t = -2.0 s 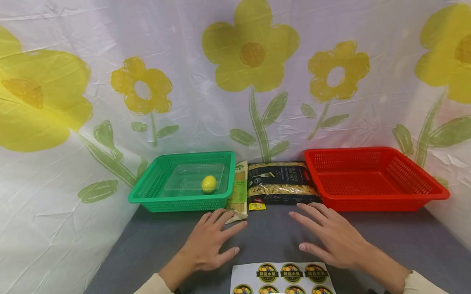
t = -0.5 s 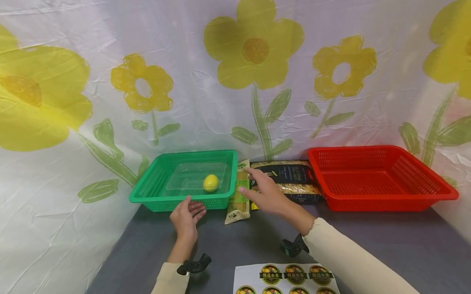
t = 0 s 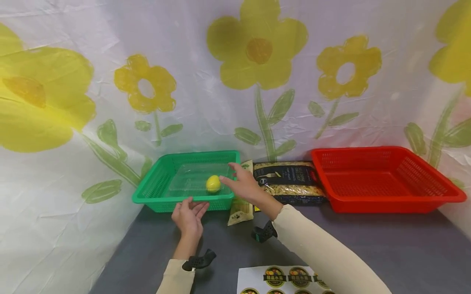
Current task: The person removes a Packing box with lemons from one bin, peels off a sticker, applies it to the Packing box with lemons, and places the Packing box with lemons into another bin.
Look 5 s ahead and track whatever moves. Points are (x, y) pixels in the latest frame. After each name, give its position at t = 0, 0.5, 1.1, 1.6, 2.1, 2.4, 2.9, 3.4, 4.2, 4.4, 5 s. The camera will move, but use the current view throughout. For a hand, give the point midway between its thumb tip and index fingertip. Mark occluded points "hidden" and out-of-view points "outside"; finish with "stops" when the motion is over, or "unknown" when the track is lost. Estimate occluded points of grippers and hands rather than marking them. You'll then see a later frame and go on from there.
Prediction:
clear plastic box containing a lemon: (199, 179) (199, 179) (196, 180) (197, 180) (194, 180) (189, 181) (189, 177) (198, 171) (224, 169) (238, 170) (269, 182)
right hand: (219, 169) (212, 167) (214, 170) (214, 172) (213, 174) (211, 175) (215, 166) (223, 159) (254, 158) (267, 160) (297, 174)

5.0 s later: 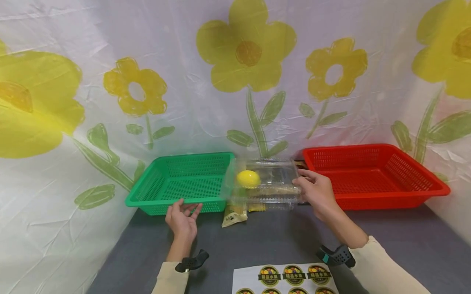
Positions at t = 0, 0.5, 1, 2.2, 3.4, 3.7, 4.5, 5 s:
clear plastic box containing a lemon: (262, 182) (275, 202) (280, 209) (284, 223) stops
left hand: (178, 200) (178, 200) (178, 200) (179, 200) (226, 246) (238, 269) (245, 279) (244, 279)
right hand: (289, 173) (299, 191) (306, 201) (308, 215) (268, 264) (262, 276) (263, 276) (266, 272)

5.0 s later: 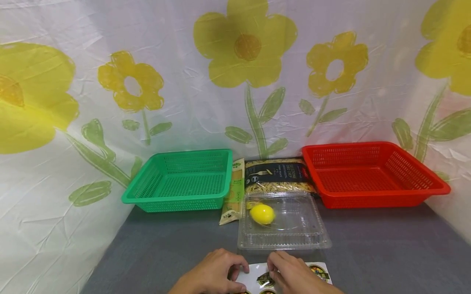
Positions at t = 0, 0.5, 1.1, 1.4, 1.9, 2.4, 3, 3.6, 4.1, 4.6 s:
round black and gold sticker: (265, 278) (268, 278) (273, 249) (276, 236) (276, 225) (276, 212) (279, 208) (279, 212) stops
left hand: (241, 278) (242, 279) (244, 276) (241, 262) (252, 234) (260, 210) (264, 208) (265, 211) stops
right hand: (263, 271) (265, 270) (269, 239) (271, 228) (271, 218) (272, 205) (274, 202) (275, 205) (274, 207) (276, 209)

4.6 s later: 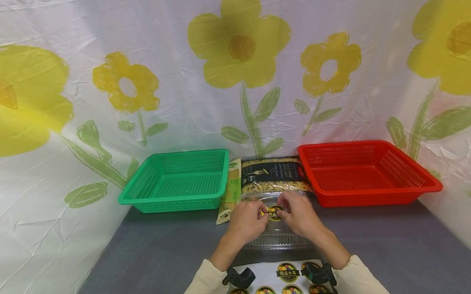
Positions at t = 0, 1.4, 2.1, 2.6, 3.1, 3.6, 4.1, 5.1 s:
clear plastic box containing a lemon: (278, 220) (278, 220) (281, 220) (281, 216) (285, 197) (297, 170) (331, 158) (350, 171)
round black and gold sticker: (274, 213) (276, 212) (276, 212) (275, 207) (276, 186) (292, 159) (324, 145) (352, 166)
left hand: (260, 213) (239, 201) (236, 207) (235, 206) (235, 189) (254, 165) (286, 153) (317, 166)
right hand: (272, 208) (321, 163) (394, 176) (397, 190) stops

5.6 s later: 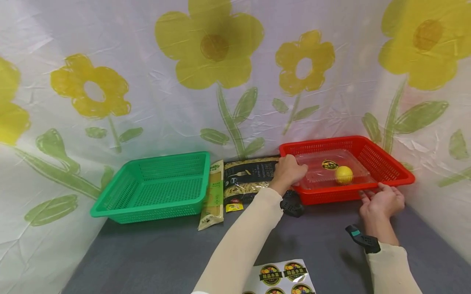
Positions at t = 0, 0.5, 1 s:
left hand: (295, 168) (292, 169) (276, 173)
right hand: (376, 183) (377, 185) (372, 172)

